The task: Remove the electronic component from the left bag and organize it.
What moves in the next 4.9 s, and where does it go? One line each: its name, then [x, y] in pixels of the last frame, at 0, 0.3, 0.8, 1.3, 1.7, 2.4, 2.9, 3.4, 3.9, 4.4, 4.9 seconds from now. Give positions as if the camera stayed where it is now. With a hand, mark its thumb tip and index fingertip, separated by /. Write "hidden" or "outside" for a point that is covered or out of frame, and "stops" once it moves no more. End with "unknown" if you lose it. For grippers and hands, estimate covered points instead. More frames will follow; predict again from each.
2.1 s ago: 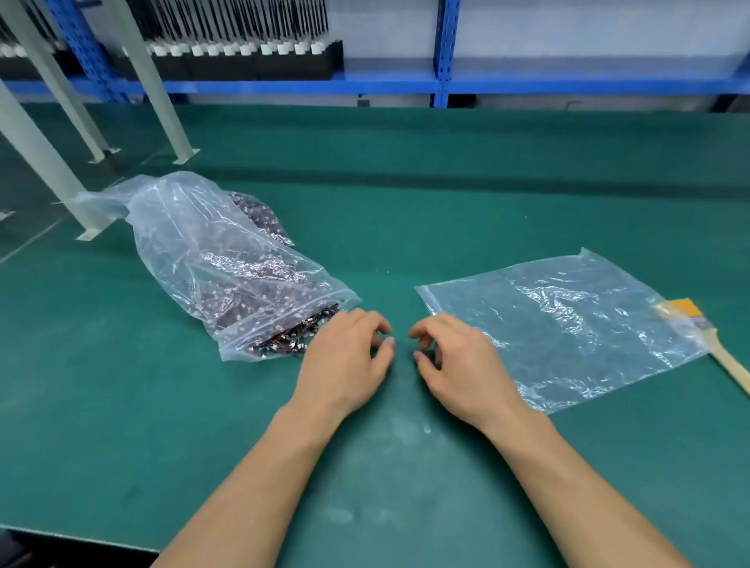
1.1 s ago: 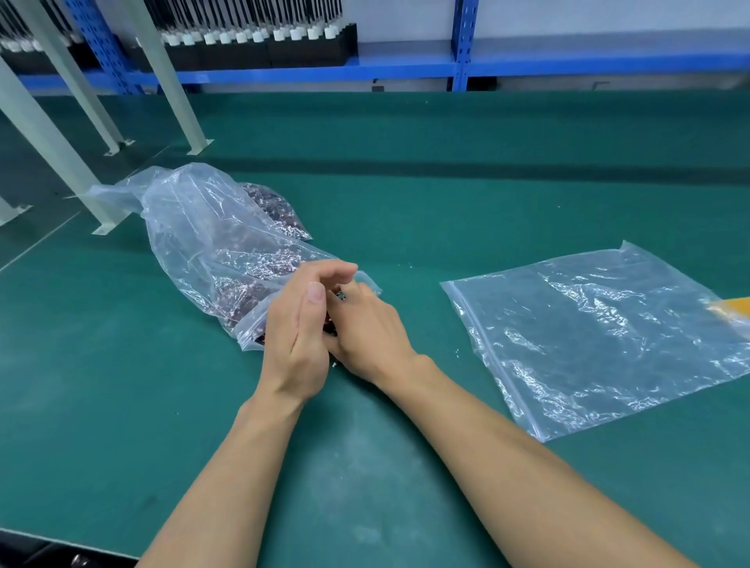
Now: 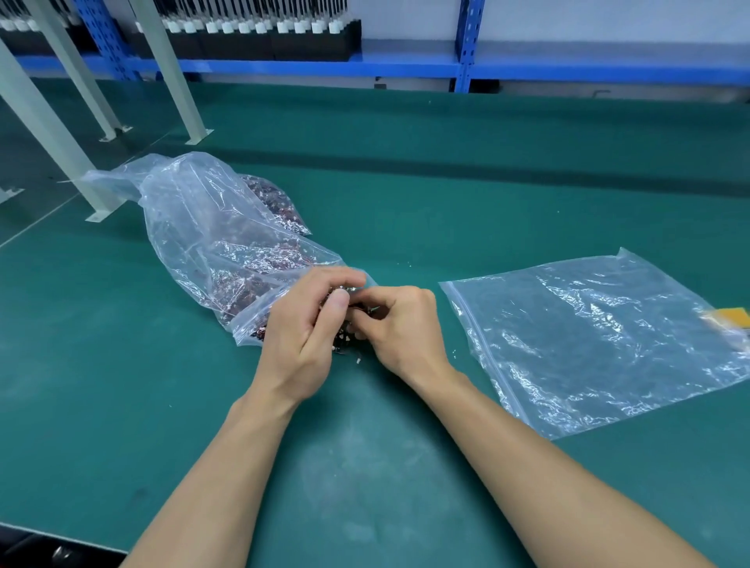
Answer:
empty clear zip bag: [599, 340] [599, 340] [599, 340] [599, 340] [599, 340] [599, 340] [599, 340] [599, 340] [601, 338] [636, 351] [633, 348]
handful of wired components: [349, 322] [361, 315] [411, 330] [413, 317] [397, 320] [351, 303] [354, 301] stops
small tangle of wired components: hidden hidden hidden hidden hidden [388, 349] [353, 387] stops
small black component with wire: hidden hidden hidden hidden hidden hidden hidden [401, 354] [400, 314] stops
left hand: [335, 286]/[360, 280] [372, 317]/[379, 282] [418, 354]/[412, 295] [398, 260]/[446, 279] [397, 282]/[403, 293] [350, 266]/[355, 277] [356, 258]/[363, 276] stops
right hand: [350, 307]/[340, 301] [379, 309]/[371, 302] [425, 317]/[431, 310] [423, 308]/[423, 303] [389, 326]/[380, 304] [391, 345]/[393, 341] [358, 391]/[352, 373] [411, 354]/[402, 339] [410, 313]/[394, 296] [456, 315]/[441, 308] [386, 364]/[384, 363]

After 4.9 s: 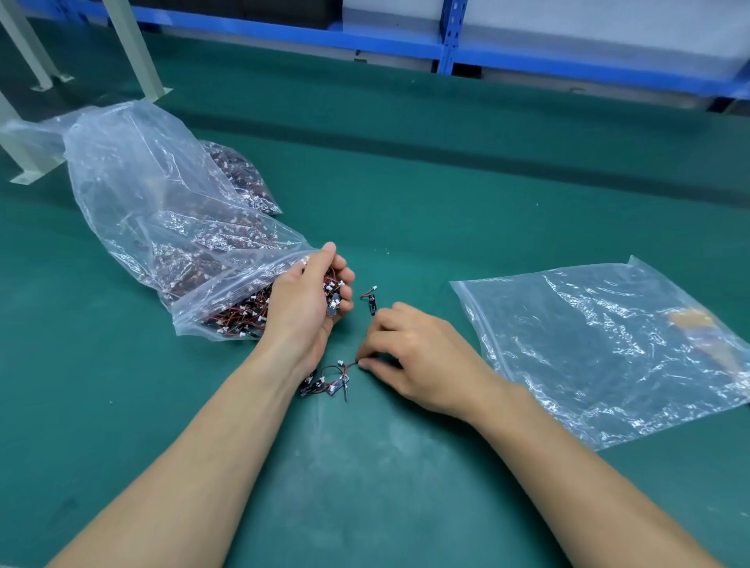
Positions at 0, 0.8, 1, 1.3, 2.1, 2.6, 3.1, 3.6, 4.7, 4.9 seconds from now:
small black component with wire: [347, 382] [394, 299] [396, 304] [396, 306] hidden hidden [394, 306] stops
small black component with wire: hidden hidden hidden hidden hidden [338, 300] [404, 274] [424, 309] hidden hidden
right hand: [360, 357]/[358, 356] [408, 268]/[408, 274] [408, 275]/[409, 280] [408, 279]/[410, 282] [344, 308]/[345, 296] [345, 297]/[343, 292] [415, 280]/[413, 280] [444, 314]/[430, 312] [333, 285]/[341, 271] [320, 283]/[321, 281]

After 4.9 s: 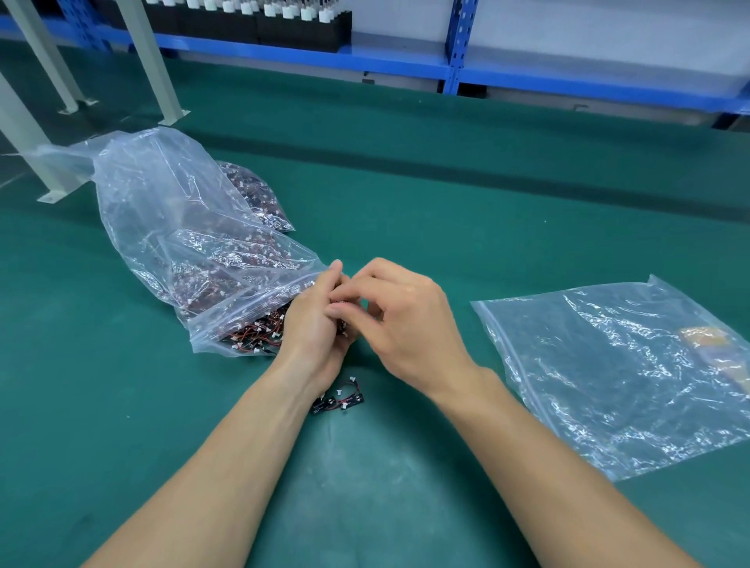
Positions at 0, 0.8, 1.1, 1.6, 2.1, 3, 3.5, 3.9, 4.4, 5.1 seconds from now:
small black component with wire: hidden [403, 285] [468, 316] [470, 331] [458, 330] [453, 330] hidden hidden hidden hidden
small black component with wire: hidden hidden hidden hidden hidden hidden hidden hidden [360, 306] [438, 297]
right hand: [334, 302]/[334, 299] [430, 276]/[432, 285] [478, 308]/[483, 322] [471, 342]/[480, 353] [465, 338]/[476, 353] [455, 328]/[448, 323] [370, 311]/[370, 301] [348, 329]/[344, 320] [368, 311]/[366, 305] [448, 287]/[442, 287]

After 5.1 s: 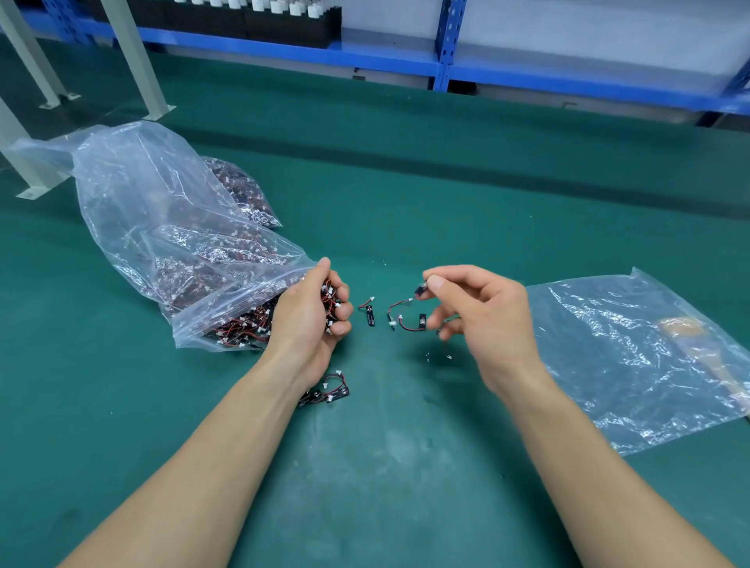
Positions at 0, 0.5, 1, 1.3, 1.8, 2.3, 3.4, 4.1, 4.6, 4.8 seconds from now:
empty clear zip bag: [614, 360] [637, 357] [625, 361] stops
small tangle of wired components: [325, 392] [325, 392] [325, 392] [325, 392] [324, 393] [311, 385] [308, 392] stops
small black component with wire: [422, 289] [474, 332] stops
right hand: [432, 280]/[426, 280] [478, 310]/[474, 319] [467, 317]/[464, 325] [470, 313]/[467, 317] [326, 388]/[333, 372] [307, 373]/[306, 369] [348, 303]/[343, 307] [343, 309]/[342, 310] [353, 328]/[361, 335] [342, 304]/[349, 328]

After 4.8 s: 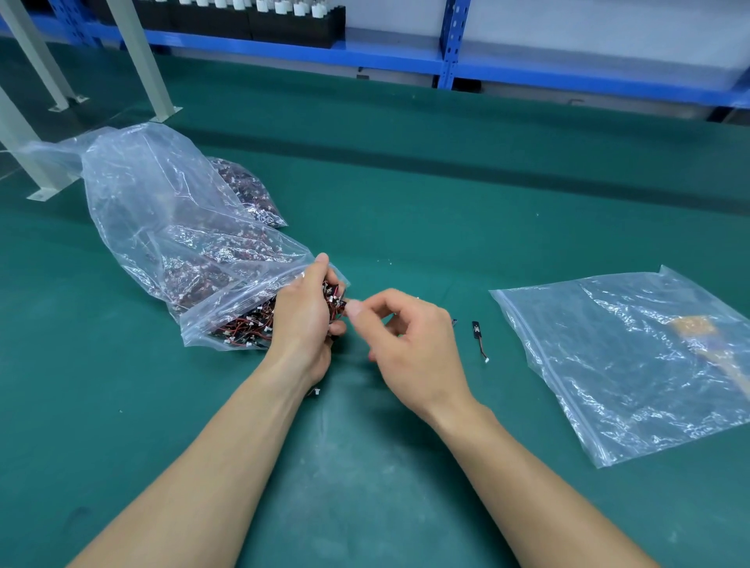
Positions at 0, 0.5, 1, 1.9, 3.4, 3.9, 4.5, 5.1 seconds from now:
small black component with wire: hidden [354, 322] [369, 287] [361, 372] stops
small black component with wire: hidden hidden hidden hidden [368, 295] [401, 370] [393, 378] [393, 378]
right hand: [347, 304]/[355, 327] [359, 313]/[355, 328] [382, 290]/[382, 306] [370, 361]/[386, 382] [374, 287]/[370, 299] [408, 351]/[413, 380] [396, 346]/[420, 381] [347, 282]/[350, 303]

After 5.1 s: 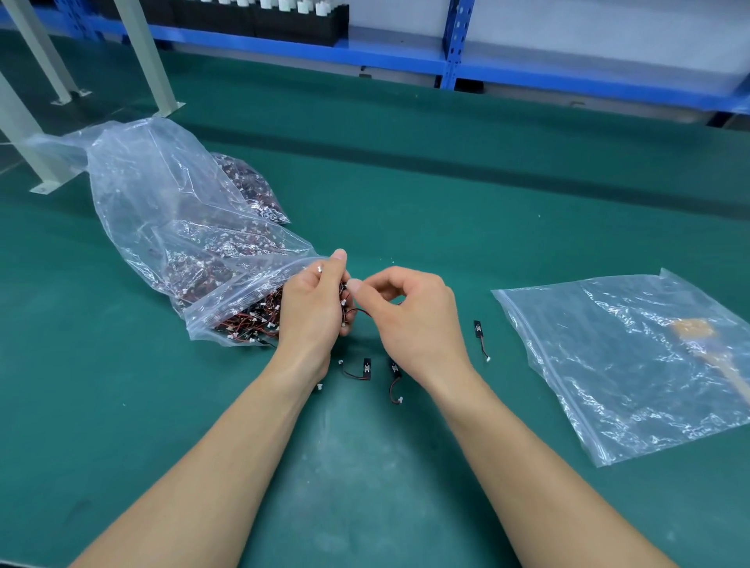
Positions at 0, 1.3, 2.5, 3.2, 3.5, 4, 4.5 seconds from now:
small black component with wire: [348, 293] [431, 378] hidden [427, 378] stops
small black component with wire: hidden hidden [353, 315] [455, 340] [461, 376] hidden hidden
left hand: [341, 252]/[341, 286] [343, 253]/[345, 285] [341, 250]/[349, 282] [341, 252]/[346, 283] [342, 252]/[347, 283] [341, 251]/[347, 283] [320, 237]/[361, 284]
right hand: [351, 279]/[354, 300] [433, 351]/[424, 358] [360, 311]/[357, 313] [466, 345]/[468, 356] [473, 385]/[480, 392] [449, 362]/[467, 378] [361, 287]/[361, 289]

